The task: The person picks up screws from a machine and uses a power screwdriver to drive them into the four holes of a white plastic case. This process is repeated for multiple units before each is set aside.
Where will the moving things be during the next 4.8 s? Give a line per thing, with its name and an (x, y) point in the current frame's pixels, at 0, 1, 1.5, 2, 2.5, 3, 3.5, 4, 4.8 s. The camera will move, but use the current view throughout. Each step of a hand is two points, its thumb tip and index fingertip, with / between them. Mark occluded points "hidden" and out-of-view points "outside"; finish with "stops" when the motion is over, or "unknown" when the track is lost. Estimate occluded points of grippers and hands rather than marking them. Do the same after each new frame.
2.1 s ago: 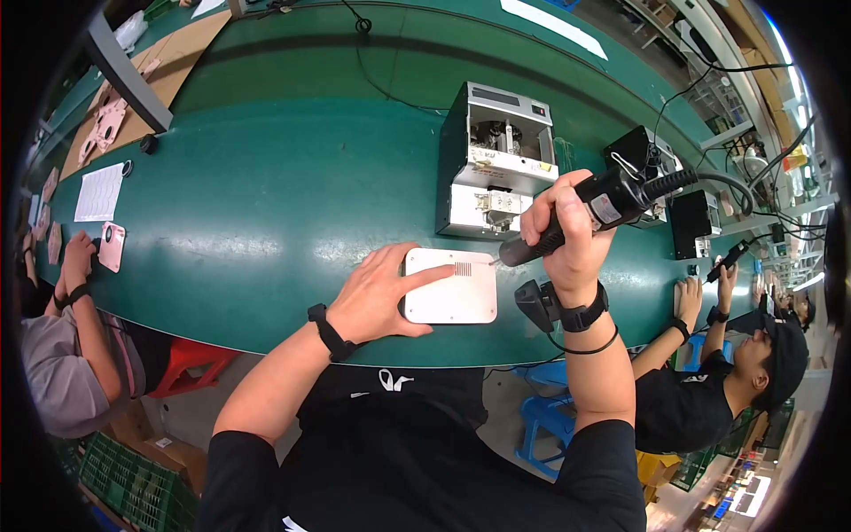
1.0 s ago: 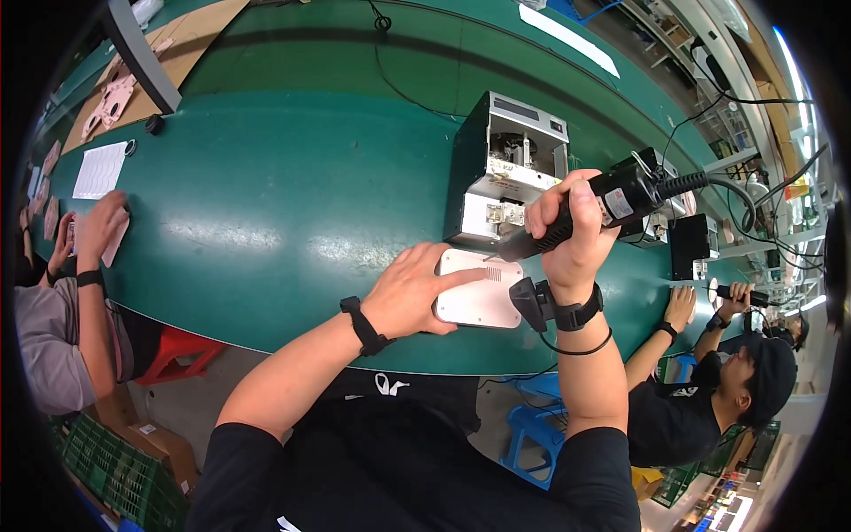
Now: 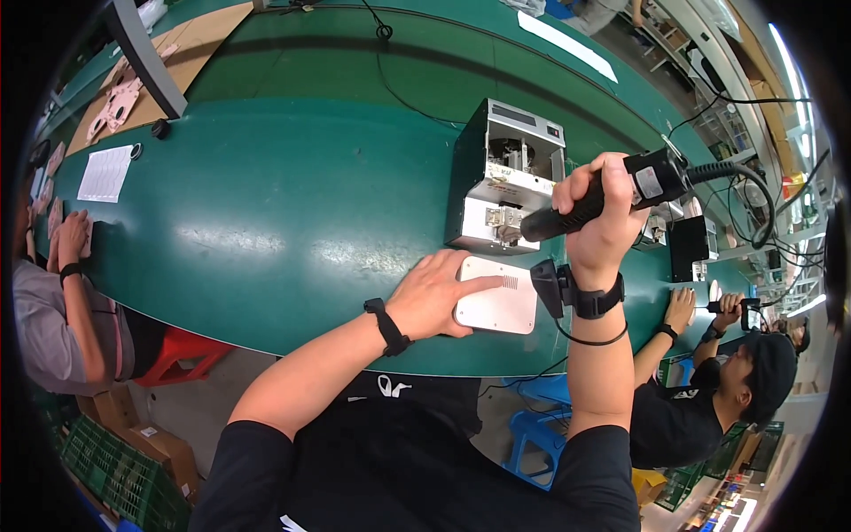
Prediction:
black power screwdriver: (606, 197) (555, 221) (601, 206) (611, 207) (588, 273) (581, 266) (604, 240) (603, 201) (608, 208)
white plastic case: (496, 295) (490, 294) (444, 277) (446, 280) (446, 277) (443, 276) (459, 280) stops
left hand: (465, 325)/(502, 279) (467, 326)/(502, 283) (417, 310)/(446, 257) (418, 313)/(447, 262) (417, 311)/(447, 259) (418, 312)/(447, 259) (431, 314)/(460, 263) stops
right hand: (613, 160)/(597, 159) (549, 200)/(540, 200) (610, 172)/(593, 174) (628, 172)/(603, 168) (595, 249)/(574, 239) (591, 239)/(575, 231) (624, 206)/(599, 201) (630, 169)/(609, 167) (640, 174)/(613, 172)

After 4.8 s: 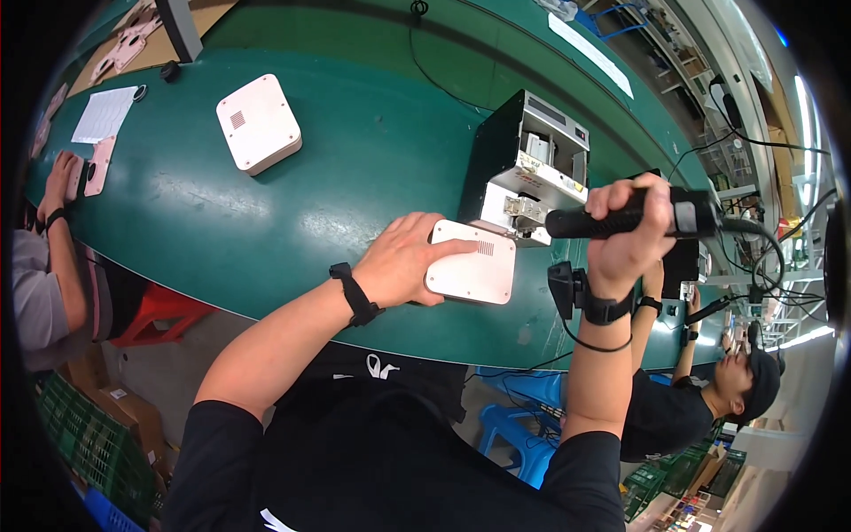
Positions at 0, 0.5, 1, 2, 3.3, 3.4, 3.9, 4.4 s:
black power screwdriver: (633, 217) (602, 278) (568, 280) (607, 274) (649, 345) (663, 402) (647, 440) (641, 389)
white plastic case: (471, 262) (471, 260) (470, 263) (492, 276) (508, 293) (529, 311) (630, 295) (630, 295)
white plastic case: (259, 124) (259, 124) (259, 124) (259, 124) (259, 124) (259, 124) (259, 124) (281, 136)
left hand: (435, 292)/(474, 245) (436, 290)/(475, 244) (434, 294)/(474, 248) (456, 302)/(498, 260) (486, 322)/(493, 271) (521, 317)/(503, 295) (588, 320)/(579, 308) (273, 138)/(273, 115)
right hand: (668, 191)/(642, 184) (626, 259)/(595, 239) (562, 274)/(551, 247) (637, 253)/(599, 229) (712, 350)/(677, 319) (713, 418)/(691, 385) (669, 462)/(655, 419) (665, 400)/(653, 356)

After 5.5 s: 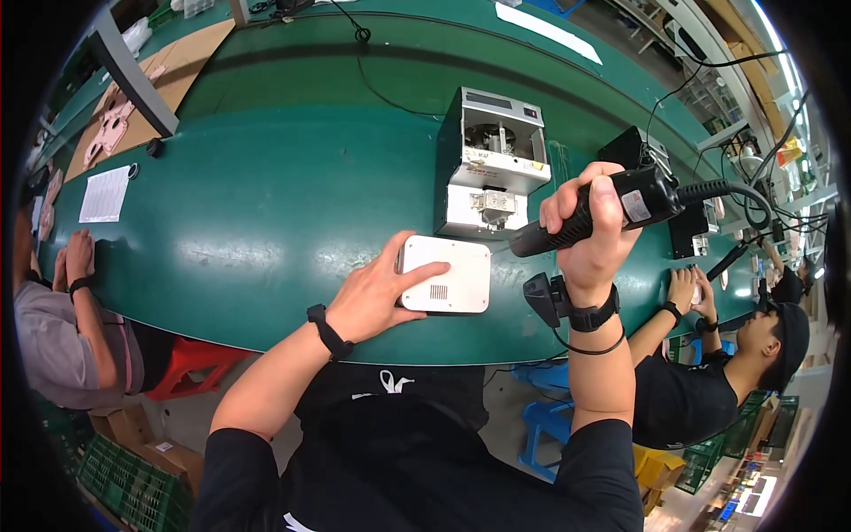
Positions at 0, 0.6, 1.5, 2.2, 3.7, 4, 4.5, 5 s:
black power screwdriver: (596, 215) (578, 226) (570, 209) (561, 215) (544, 212) (601, 191) (587, 253) (564, 268)
white plastic case: (445, 275) (446, 276) (464, 274) (465, 274) (481, 271) (442, 274) (433, 264) (432, 265)
left hand: (416, 317)/(447, 268) (420, 318)/(450, 270) (437, 316)/(467, 268) (438, 316)/(469, 269) (457, 313)/(487, 271) (419, 313)/(443, 268) (409, 304)/(433, 258) unknown
right hand: (602, 178)/(584, 176) (571, 201)/(560, 200) (572, 181)/(556, 177) (560, 191)/(543, 185) (551, 188)/(531, 181) (615, 155)/(593, 149) (610, 222)/(580, 215) (562, 255)/(545, 241)

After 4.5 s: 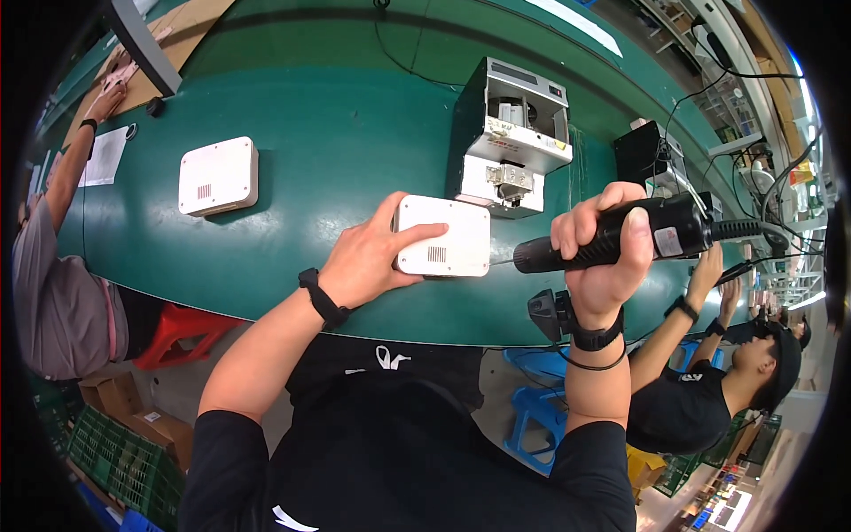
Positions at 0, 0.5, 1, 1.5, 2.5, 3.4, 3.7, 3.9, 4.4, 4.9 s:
black power screwdriver: (612, 239) (586, 253) (617, 168) (567, 259) (700, 212) (609, 229) (585, 265) (568, 266) (590, 249) (612, 222)
white plastic case: (443, 237) (441, 238) (440, 240) (440, 237) (440, 238) (446, 237) (447, 238) (447, 239) (451, 242) (467, 247)
right hand: (638, 210)/(607, 199) (587, 238)/(567, 222) (633, 132)/(609, 130) (566, 257)/(539, 223) (775, 265)/(746, 176) (648, 200)/(613, 186) (627, 255)/(588, 225) (593, 257)/(565, 231) (616, 237)/(586, 209) (660, 192)/(622, 177)

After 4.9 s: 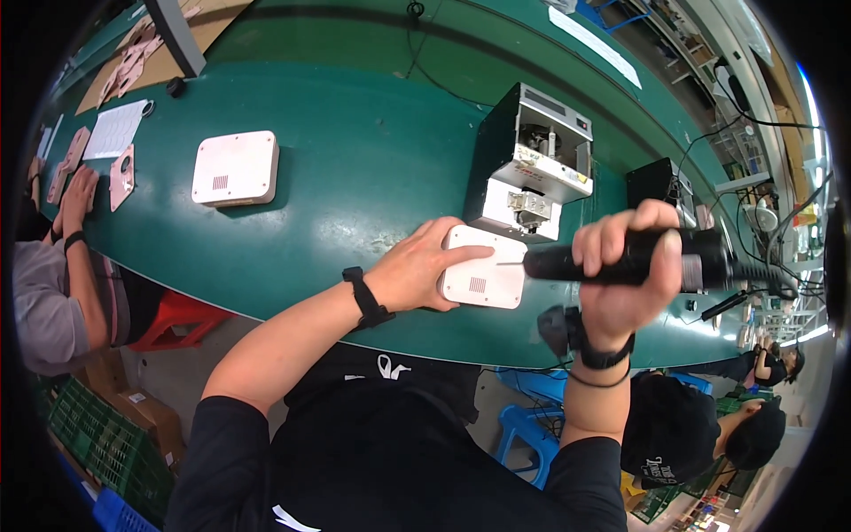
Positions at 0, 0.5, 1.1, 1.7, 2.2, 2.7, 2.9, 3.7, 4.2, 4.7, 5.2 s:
black power screwdriver: (628, 259) (645, 237) (590, 300) (540, 306) (620, 336) (654, 453) (666, 435) (647, 220) (642, 231) (629, 235) (618, 240)
white plastic case: (483, 267) (482, 266) (481, 264) (481, 263) (488, 273) (622, 311) (647, 299) stops
white plastic case: (235, 169) (235, 169) (235, 169) (235, 169) (235, 169) (235, 169) (235, 169) (446, 275) (475, 267) stops
right hand: (675, 236)/(641, 218) (693, 219)/(662, 201) (649, 312)/(609, 257) (555, 316)/(543, 270) (689, 349)/(647, 303) (686, 489)/(677, 442) (701, 460)/(689, 416) (673, 188)/(653, 180) (662, 196)/(641, 189) (641, 205)/(625, 196) (631, 214)/(616, 207)

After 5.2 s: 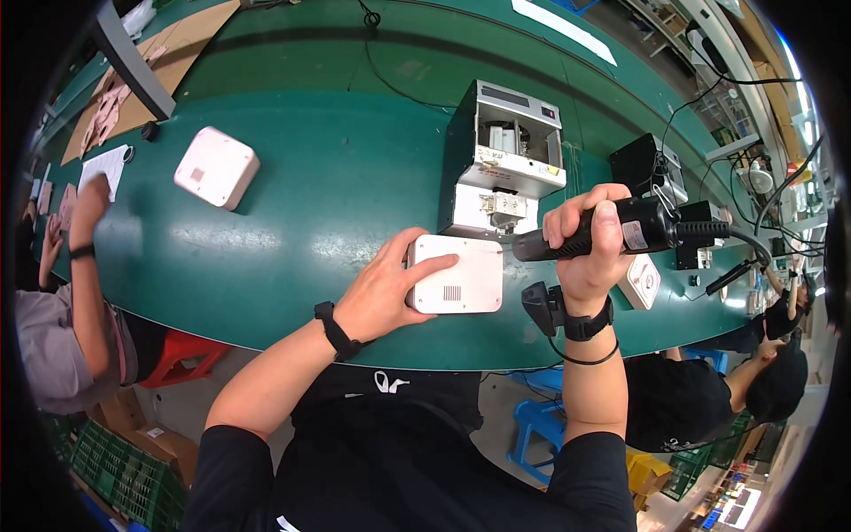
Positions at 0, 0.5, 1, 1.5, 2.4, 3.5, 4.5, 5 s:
black power screwdriver: (596, 233) (597, 231) (601, 232) (611, 211) (628, 221) (568, 235) (580, 286) (619, 244)
white plastic case: (456, 274) (456, 272) (462, 277) (470, 275) (485, 282) (494, 281) (433, 268) (435, 268)
right hand: (606, 204)/(590, 197) (610, 206)/(592, 195) (617, 199)/(596, 192) (633, 174)/(604, 168) (654, 189)/(624, 177) (582, 213)/(557, 198) (603, 270)/(576, 251) (655, 218)/(619, 199)

